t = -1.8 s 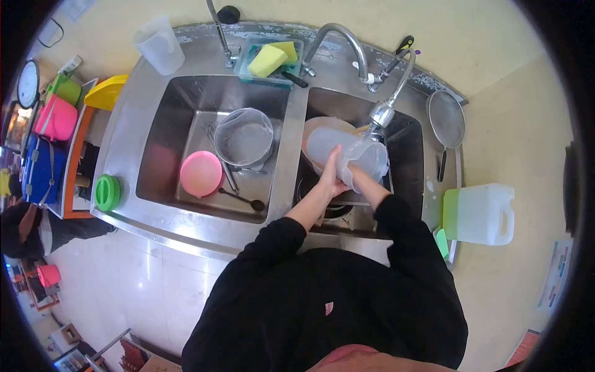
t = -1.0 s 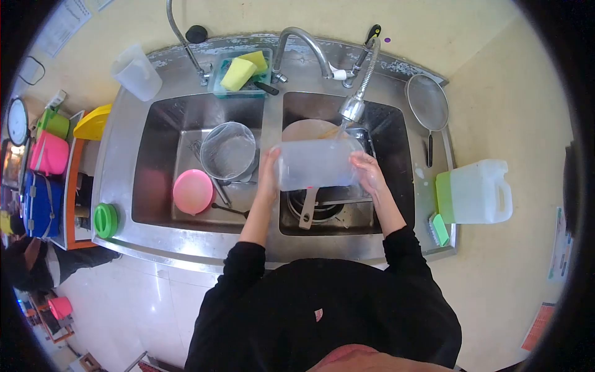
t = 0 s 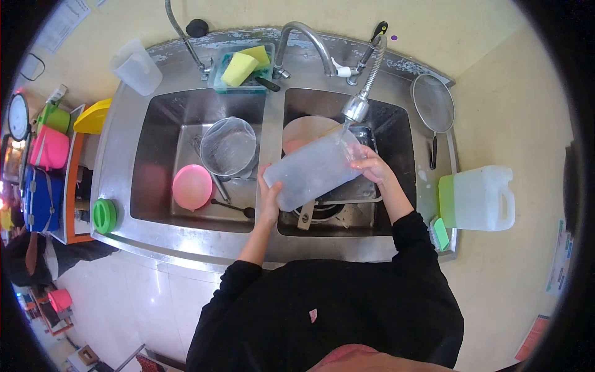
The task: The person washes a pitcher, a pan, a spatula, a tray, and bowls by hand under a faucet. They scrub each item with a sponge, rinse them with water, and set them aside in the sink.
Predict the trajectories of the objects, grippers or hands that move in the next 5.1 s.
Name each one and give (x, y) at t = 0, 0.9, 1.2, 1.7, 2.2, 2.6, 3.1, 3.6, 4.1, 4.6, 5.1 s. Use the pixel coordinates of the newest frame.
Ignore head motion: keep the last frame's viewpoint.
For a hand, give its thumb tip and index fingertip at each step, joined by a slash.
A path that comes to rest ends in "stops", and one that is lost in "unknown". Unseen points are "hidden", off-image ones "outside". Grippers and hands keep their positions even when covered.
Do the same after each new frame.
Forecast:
translucent plastic pitcher: (314, 169) (359, 155) (365, 152) (346, 154) (338, 169) (319, 153) (315, 148) (324, 152) stops
left hand: (278, 183)/(269, 166) (321, 138)/(318, 136) (321, 149)/(322, 150) (311, 144)/(339, 143) (319, 157)/(341, 165) (306, 147)/(325, 144) (294, 146)/(323, 143) (299, 150)/(330, 148) (305, 150)/(333, 155) stops
right hand: (353, 165)/(343, 148) (397, 145)/(395, 152) (393, 146)/(395, 158) (329, 187)/(335, 185) (331, 171)/(326, 169) (309, 169)/(304, 170) (314, 157)/(309, 157) (306, 160)/(301, 160) (314, 163)/(308, 164) stops

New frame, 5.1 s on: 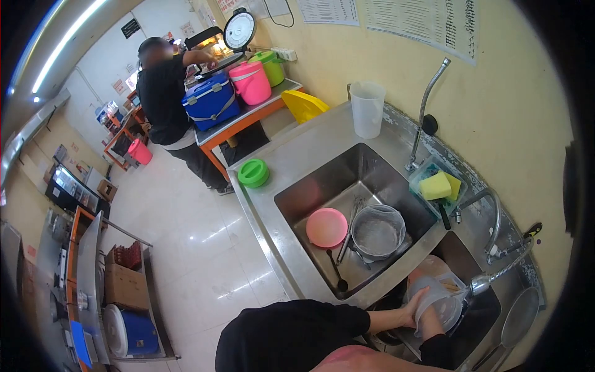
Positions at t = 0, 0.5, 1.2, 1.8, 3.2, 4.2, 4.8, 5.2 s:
translucent plastic pitcher: (436, 299) (436, 301) (437, 295) (432, 303) (411, 298) (349, 200) (276, 150) (274, 147)
left hand: (426, 286)/(437, 303) (426, 286)/(438, 302) (425, 280)/(441, 292) (427, 284)/(442, 299) (392, 270)/(393, 271) (329, 198)/(311, 163) (283, 131)/(256, 115) (379, 286)/(385, 273)
right hand: (424, 296)/(419, 294) (424, 298)/(419, 296) (425, 298)/(420, 295) (425, 295)/(420, 291) (453, 290)/(446, 293) (430, 301)/(430, 304) (414, 300)/(420, 303) (436, 297)/(440, 297)

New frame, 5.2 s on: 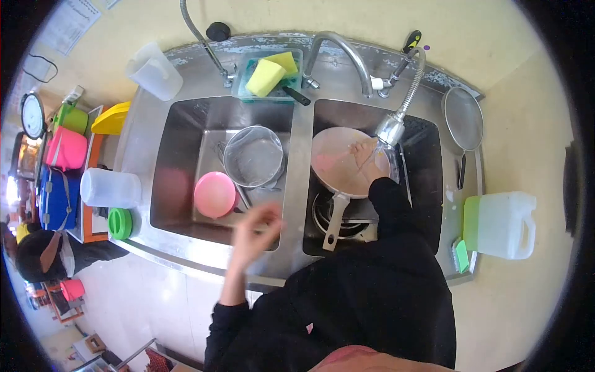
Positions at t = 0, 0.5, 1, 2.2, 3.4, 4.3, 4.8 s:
pale pink frying pan: (346, 163) (359, 166) (362, 167) (355, 188) (355, 182) (322, 180) (362, 200)
pink spatula with wooden handle: (346, 153) (416, 174) (409, 184) (375, 167) stops
pale yellow sponge: (265, 78) (265, 78) (265, 78) (265, 78) (265, 78) (251, 71) (299, 154)
left hand: (281, 224)/(276, 206) (347, 219)/(343, 222) (367, 176)/(363, 174) (376, 257)/(372, 258) (368, 209)/(368, 219) (361, 209)/(361, 217) (354, 230)/(348, 234)
right hand: (360, 161)/(363, 158) (417, 177)/(418, 179) (413, 188)/(416, 185) (381, 232)/(389, 237) (302, 182)/(310, 178) (251, 78)/(253, 64) (308, 170)/(293, 145)

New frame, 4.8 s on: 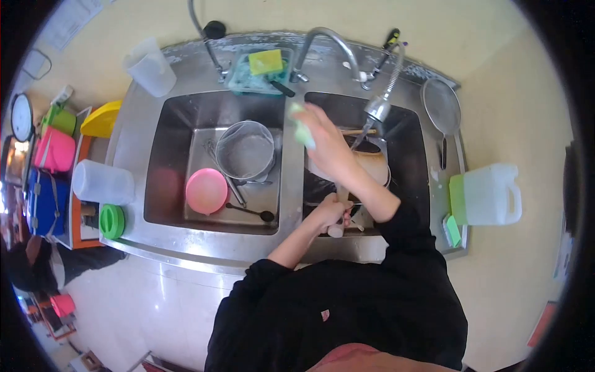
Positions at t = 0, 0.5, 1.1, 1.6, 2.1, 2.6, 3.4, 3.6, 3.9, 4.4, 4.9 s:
pale pink frying pan: (358, 170) (373, 189) (373, 204) (374, 207) (374, 205) (376, 198) (383, 190) (391, 191) (388, 171) (397, 158) (401, 168)
pale yellow sponge: (302, 126) (397, 183) (371, 192) (360, 186) (372, 157) (410, 211) (375, 146) (404, 165) (411, 189) (402, 155) (390, 184)
left hand: (352, 202)/(347, 206) (348, 249)/(341, 242) (333, 269)/(333, 250) (334, 268)/(333, 254) (334, 266)/(333, 247) (340, 260)/(338, 250) (346, 252)/(343, 239) (348, 250)/(346, 237) (352, 230)/(349, 218) (365, 229)/(360, 225) (363, 235)/(360, 229)
right hand: (311, 140)/(298, 116) (399, 196)/(399, 176) (369, 205)/(367, 192) (361, 196)/(354, 185) (368, 162)/(363, 158) (396, 217)/(403, 203) (358, 142)/(357, 142) (394, 154)/(389, 158) (414, 171)/(404, 170) (399, 141)/(395, 143) (390, 193)/(384, 184)

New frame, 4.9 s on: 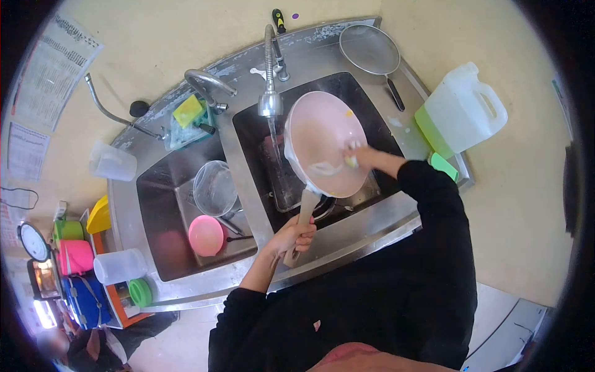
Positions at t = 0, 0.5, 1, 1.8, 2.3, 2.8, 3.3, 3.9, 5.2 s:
pale pink frying pan: (326, 144) (315, 141) (319, 140) (293, 139) (295, 136) (287, 141) (277, 146) (264, 145) (274, 149)
pale yellow sponge: (351, 155) (327, 174) (323, 101) (295, 170) (313, 174) (298, 170) (315, 177) (187, 138) (191, 122)
left hand: (315, 228)/(312, 222) (303, 222)/(303, 216) (307, 228)/(309, 221) (292, 213)/(290, 206) (290, 197)/(291, 193) (288, 198)/(289, 194) (279, 197)/(279, 194) (289, 193)/(285, 196) (284, 212)/(282, 205)
right hand: (355, 164)/(345, 158) (329, 187)/(322, 174) (307, 99)/(329, 92) (284, 168)/(281, 165) (312, 178)/(304, 169) (294, 178)/(293, 169) (310, 184)/(307, 177) (183, 148)/(183, 133) (258, 138)/(256, 142)

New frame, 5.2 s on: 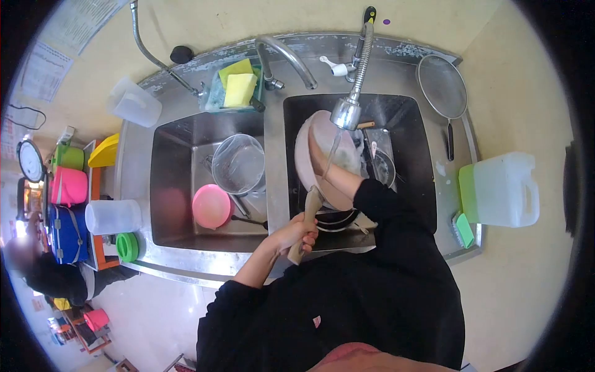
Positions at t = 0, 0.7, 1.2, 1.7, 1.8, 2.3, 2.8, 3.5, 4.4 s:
pale pink frying pan: (328, 160) (347, 164) (337, 168) (327, 167) (326, 165) (323, 170) (333, 167) (354, 156) (344, 164)
left hand: (317, 230)/(316, 221) (358, 175)/(348, 153) (347, 137)/(334, 115) (334, 142)/(335, 131) (332, 135)/(332, 127) (332, 147)/(331, 135) (306, 127)/(305, 121) (305, 169)/(332, 165) (291, 160)/(305, 154)
right hand: (307, 133)/(300, 134) (377, 160)/(369, 158) (364, 162)/(356, 162) (348, 163)/(341, 165) (347, 159)/(341, 160) (343, 165)/(336, 167) (351, 160)/(345, 162) (401, 152)/(387, 145) (396, 180)/(391, 174)

